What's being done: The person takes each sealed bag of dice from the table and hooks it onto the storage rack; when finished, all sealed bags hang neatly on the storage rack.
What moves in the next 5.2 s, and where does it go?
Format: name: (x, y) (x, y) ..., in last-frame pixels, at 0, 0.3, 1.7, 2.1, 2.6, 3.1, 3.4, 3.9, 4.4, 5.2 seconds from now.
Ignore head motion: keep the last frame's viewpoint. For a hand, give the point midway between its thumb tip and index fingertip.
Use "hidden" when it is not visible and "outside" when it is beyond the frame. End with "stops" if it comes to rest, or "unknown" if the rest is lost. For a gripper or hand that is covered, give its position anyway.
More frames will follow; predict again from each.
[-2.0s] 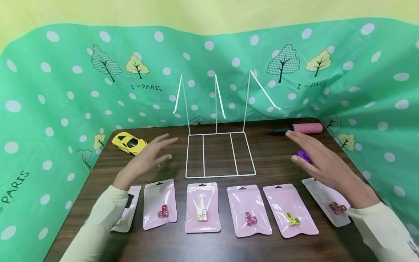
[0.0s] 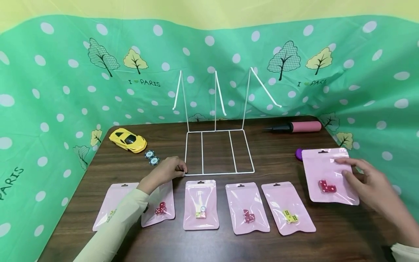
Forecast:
pink bag with red dice: (329, 176) (314, 170) (273, 130) (260, 111) (245, 91) (245, 85) stops
right hand: (347, 169) (335, 161) (296, 121) (282, 104) (267, 84) (279, 89) (305, 104) (342, 153) (320, 192) (306, 206)

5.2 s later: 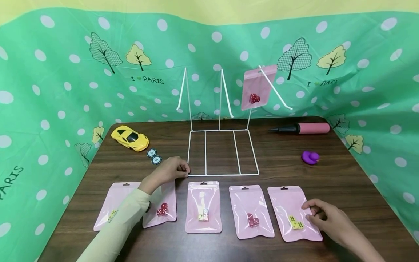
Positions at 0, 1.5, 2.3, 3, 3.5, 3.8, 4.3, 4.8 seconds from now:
pink bag with yellow dice: (294, 213) (290, 165) (290, 141) (273, 117) (266, 104) (263, 99) (260, 95) (260, 95)
right hand: (313, 212) (319, 167) (316, 142) (294, 113) (286, 100) (283, 95) (289, 105) (316, 114)

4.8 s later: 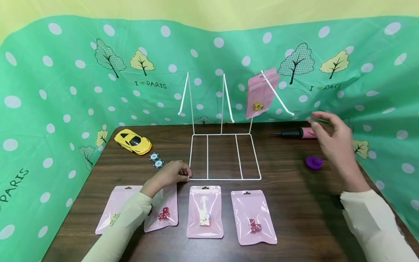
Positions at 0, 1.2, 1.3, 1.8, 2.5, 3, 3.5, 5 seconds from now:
pink bag with red dice: (253, 217) (253, 217) (253, 217) (253, 217) (254, 216) (257, 207) (246, 190) (230, 136)
right hand: (319, 118) (300, 206) (296, 208) (277, 212) (274, 213) (275, 205) (268, 191) (254, 131)

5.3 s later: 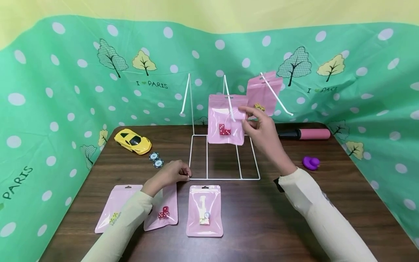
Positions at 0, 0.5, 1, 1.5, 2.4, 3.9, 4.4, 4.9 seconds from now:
pink bag with red dice: (227, 119) (225, 103) (227, 99) stops
pink bag with yellow dice: (117, 207) (117, 207) (117, 207) (117, 207) (117, 207) (117, 211) (114, 201) (115, 169)
left hand: (195, 179) (195, 179) (195, 179) (189, 179) (143, 185) (117, 212) (106, 201) (108, 170)
right hand: (248, 115) (244, 98) (252, 107) (260, 142) (266, 174) (265, 177) stops

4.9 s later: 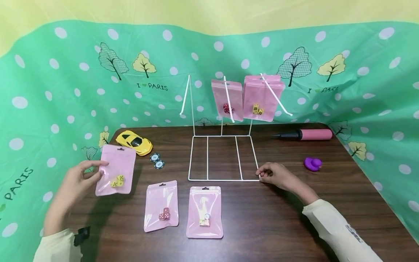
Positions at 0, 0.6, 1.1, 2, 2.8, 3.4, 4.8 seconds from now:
pink bag with yellow dice: (116, 170) (148, 170) (172, 144) (184, 121) (189, 101) stops
left hand: (110, 171) (140, 172) (160, 150) (177, 121) (182, 105) (162, 141) (159, 208)

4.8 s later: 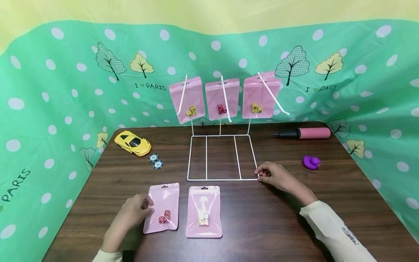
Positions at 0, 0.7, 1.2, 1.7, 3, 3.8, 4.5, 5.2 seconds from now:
pink bag with red dice: (162, 207) (153, 183) (168, 171) (175, 139) (186, 106) stops
left hand: (158, 209) (149, 185) (158, 175) (167, 147) (179, 112) (201, 172) (206, 207) (201, 210)

